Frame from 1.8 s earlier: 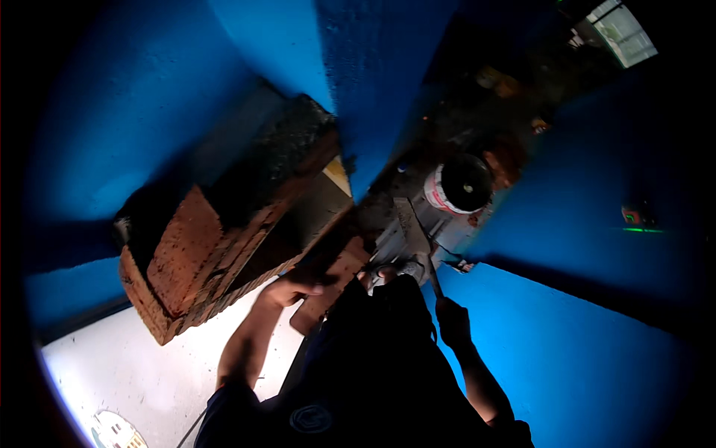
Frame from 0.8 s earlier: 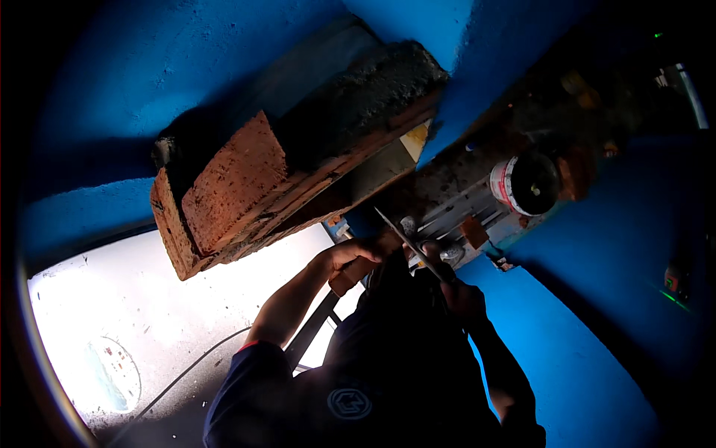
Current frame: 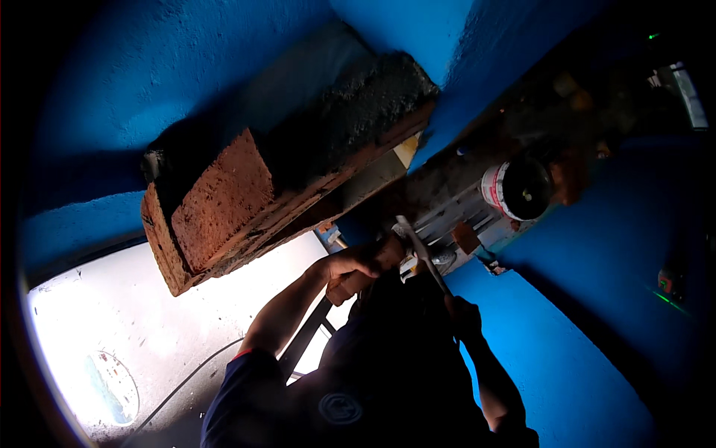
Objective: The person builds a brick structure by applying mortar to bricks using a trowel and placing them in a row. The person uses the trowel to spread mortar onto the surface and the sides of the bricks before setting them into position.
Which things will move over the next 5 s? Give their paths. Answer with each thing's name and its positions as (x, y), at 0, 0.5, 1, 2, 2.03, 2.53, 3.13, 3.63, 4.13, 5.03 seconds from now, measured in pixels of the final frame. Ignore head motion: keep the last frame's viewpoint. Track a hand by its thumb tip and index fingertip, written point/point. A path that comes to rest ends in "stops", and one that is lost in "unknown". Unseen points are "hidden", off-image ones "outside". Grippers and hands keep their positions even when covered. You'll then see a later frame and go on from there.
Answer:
metal brick trowel: (425, 256) (480, 252) (447, 249) (435, 237) (436, 235) (431, 248) (440, 246) (482, 234) (517, 225) (547, 233)
red clay brick: (366, 269) (390, 273) (390, 224) (373, 225) (374, 224) (380, 262) (377, 266) (422, 248) (469, 252) (471, 281)
left hand: (377, 275)/(384, 248) (392, 259)/(405, 261) (405, 246)/(405, 216) (388, 247)/(386, 231) (387, 247)/(386, 232) (390, 250)/(396, 238) (387, 258)/(392, 247) (393, 223)/(427, 238) (432, 216)/(468, 217) (452, 321)/(502, 314)
right hand: (447, 304)/(456, 314) (477, 310)/(475, 320) (459, 304)/(463, 311) (452, 276)/(455, 294) (454, 276)/(457, 293) (453, 282)/(459, 298) (460, 288)/(464, 304) (462, 290)/(459, 302) (469, 300)/(457, 287) (485, 320)/(487, 289)

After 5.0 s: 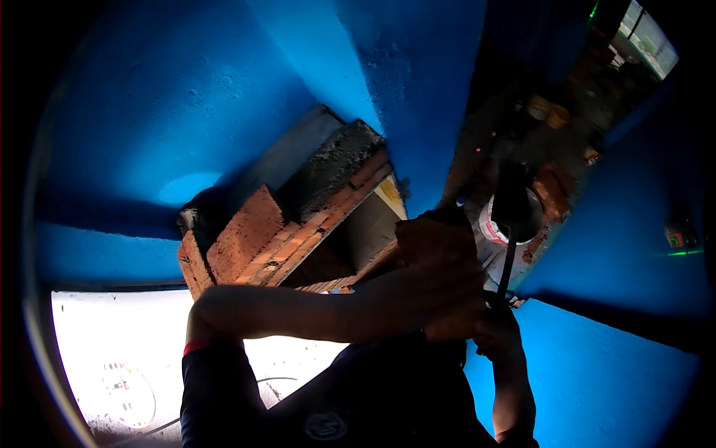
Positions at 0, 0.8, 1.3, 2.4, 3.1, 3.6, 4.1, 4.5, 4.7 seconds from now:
metal brick trowel: (512, 224) (536, 269) (526, 276) (439, 166) (349, 147) (345, 158) (346, 157) (338, 144) (342, 154)
red clay brick: (440, 269) (332, 144) (341, 141) (333, 152) (329, 162) (344, 151) (350, 150) (337, 153) (340, 151)
left hand: (434, 309)/(475, 291) (328, 170)/(316, 121) (346, 171)/(323, 115) (328, 160)/(324, 125) (321, 160)/(321, 133) (322, 162)/(326, 135) (320, 167)/(324, 133) (321, 164)/(326, 136) (320, 162)/(326, 139)
right hand: (477, 316)/(475, 292) (509, 327)/(502, 318) (511, 327)/(497, 321) (466, 291)/(463, 263) (387, 211)/(380, 180) (374, 228)/(372, 192) (375, 231)/(373, 199) (383, 221)/(375, 195) (379, 227)/(375, 200)

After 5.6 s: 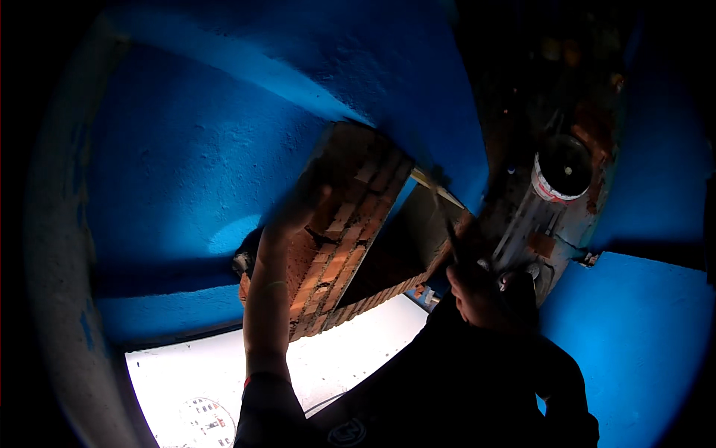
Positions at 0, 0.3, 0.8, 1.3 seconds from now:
metal brick trowel: (444, 218) (416, 244) (377, 248) (369, 208)
red clay brick: (341, 170) (348, 173) (324, 177) (324, 177)
left hand: (331, 185)/(324, 156) (334, 185)/(323, 154) (301, 181)/(296, 160) (375, 328)/(370, 336)
right hand: (448, 294)/(448, 279) (418, 328)/(418, 302) (456, 321)/(470, 311) (454, 326)/(455, 298)

